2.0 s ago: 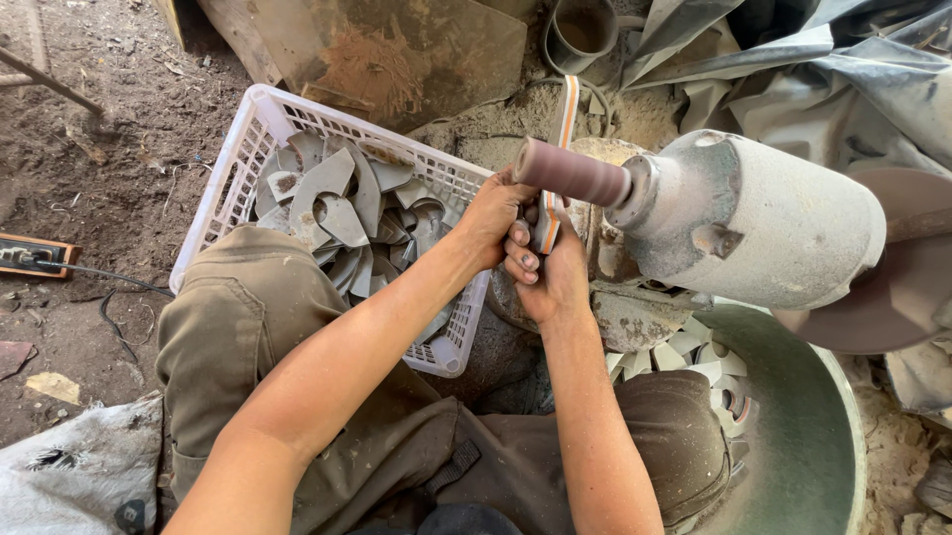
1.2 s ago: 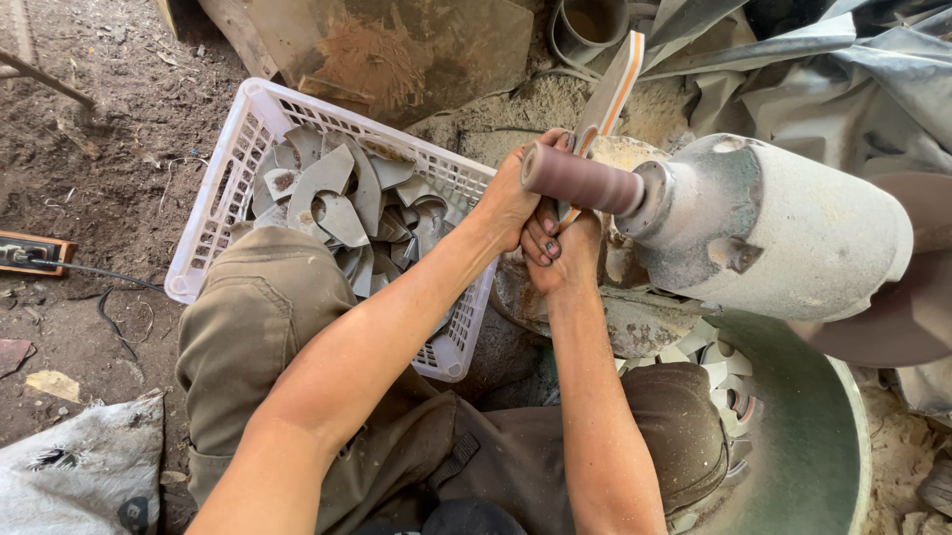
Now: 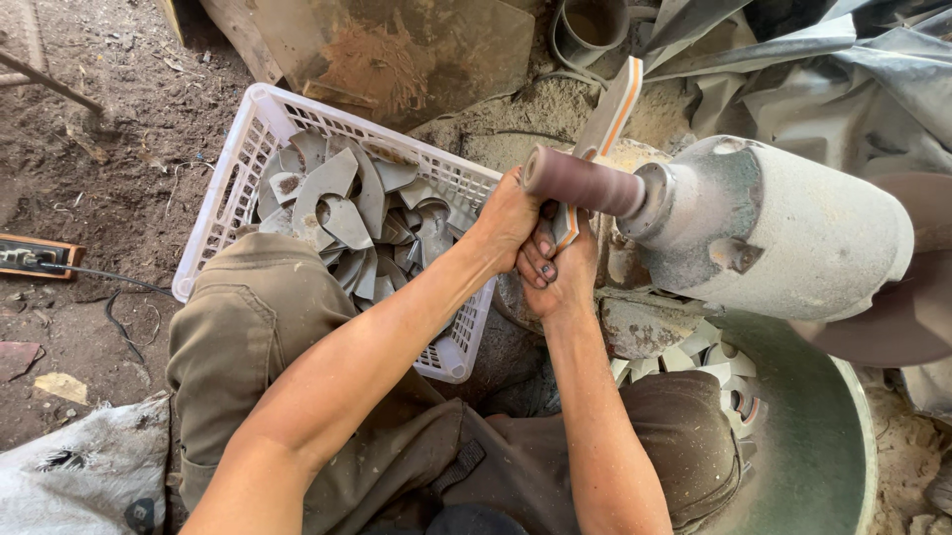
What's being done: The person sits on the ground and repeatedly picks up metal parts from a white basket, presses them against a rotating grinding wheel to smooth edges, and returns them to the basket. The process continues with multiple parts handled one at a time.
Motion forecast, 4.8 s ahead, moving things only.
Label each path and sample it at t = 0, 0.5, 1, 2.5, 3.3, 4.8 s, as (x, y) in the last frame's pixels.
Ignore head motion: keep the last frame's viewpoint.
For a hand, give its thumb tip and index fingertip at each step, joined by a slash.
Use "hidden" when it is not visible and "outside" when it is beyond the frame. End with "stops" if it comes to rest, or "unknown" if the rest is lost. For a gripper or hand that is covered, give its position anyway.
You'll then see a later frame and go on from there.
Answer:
gray curved metal part with orange-striped edge: (593, 146) (604, 152) (607, 122) (542, 192) (569, 207) (554, 233)
left hand: (560, 170)/(559, 194) (571, 174)/(573, 195) (570, 138)/(579, 135) (509, 123)/(525, 132) (565, 178)/(578, 160) (550, 168)/(561, 155)
right hand: (577, 197)/(550, 213) (585, 205)/(557, 220) (572, 184)/(553, 194) (578, 205)/(548, 215) (542, 222)/(541, 237) (539, 246)/(528, 256)

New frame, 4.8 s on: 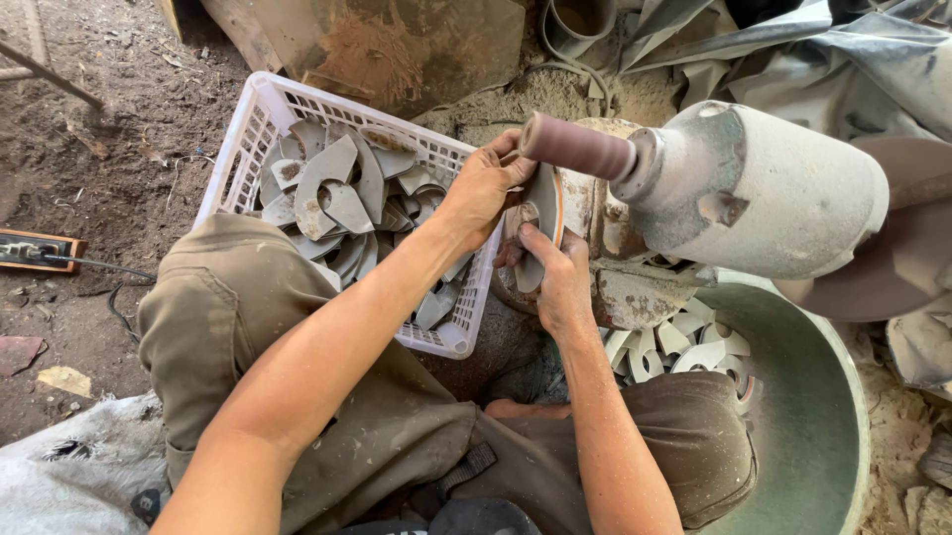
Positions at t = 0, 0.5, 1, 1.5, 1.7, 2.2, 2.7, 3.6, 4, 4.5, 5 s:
gray curved metal part with orange-striped edge: (541, 215) (648, 355) hidden hidden hidden hidden hidden hidden hidden hidden hidden
plain gray curved metal part: hidden hidden (427, 210) (475, 200) (503, 186) (567, 126) (597, 118) (600, 118) (600, 120) (596, 126) (596, 128)
left hand: (536, 155)/(546, 142) (454, 231)/(459, 212) (428, 240)/(411, 216) (460, 229)/(457, 218) (503, 251)/(500, 217) (529, 167)/(546, 166) (555, 155)/(561, 164) (560, 153)/(564, 157) (558, 157)/(563, 163) (554, 171)/(568, 174) (557, 169)/(569, 169)
right hand: (527, 227)/(517, 238) (669, 373)/(680, 350) (580, 337)/(597, 299) (495, 236)/(474, 248) (504, 199)/(484, 210) (523, 191)/(521, 204) (541, 179)/(540, 170) (543, 175)/(552, 163) (543, 180)/(545, 174) (544, 193)/(535, 197) (545, 191)/(539, 187)

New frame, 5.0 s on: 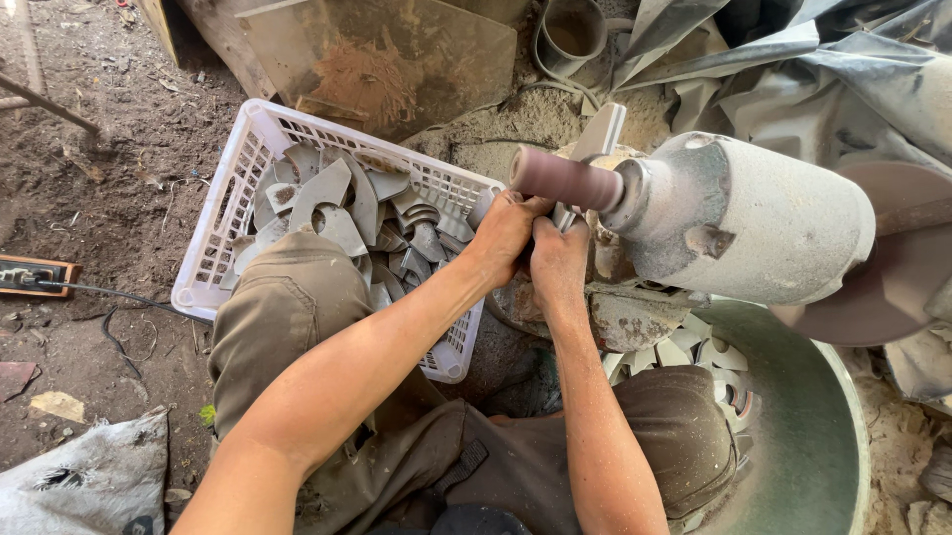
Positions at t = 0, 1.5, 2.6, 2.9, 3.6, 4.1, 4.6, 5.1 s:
plain gray curved metal part: (589, 156) (556, 180) (543, 170) (570, 135) (586, 117) (589, 116) (590, 130) (589, 147)
left hand: (551, 196)/(564, 196) (528, 193)/(546, 197) (523, 184)/(528, 174) (538, 177)/(545, 192) (553, 145)/(553, 140) (555, 143)/(553, 138) (548, 164)/(562, 163) (555, 182)/(549, 201)
right hand: (540, 219)/(534, 214) (524, 242)/(527, 247) (527, 208)/(513, 224) (561, 191)/(538, 211) (576, 185)/(547, 205) (575, 182)/(549, 203) (572, 189)/(548, 205) (575, 196)/(548, 215)

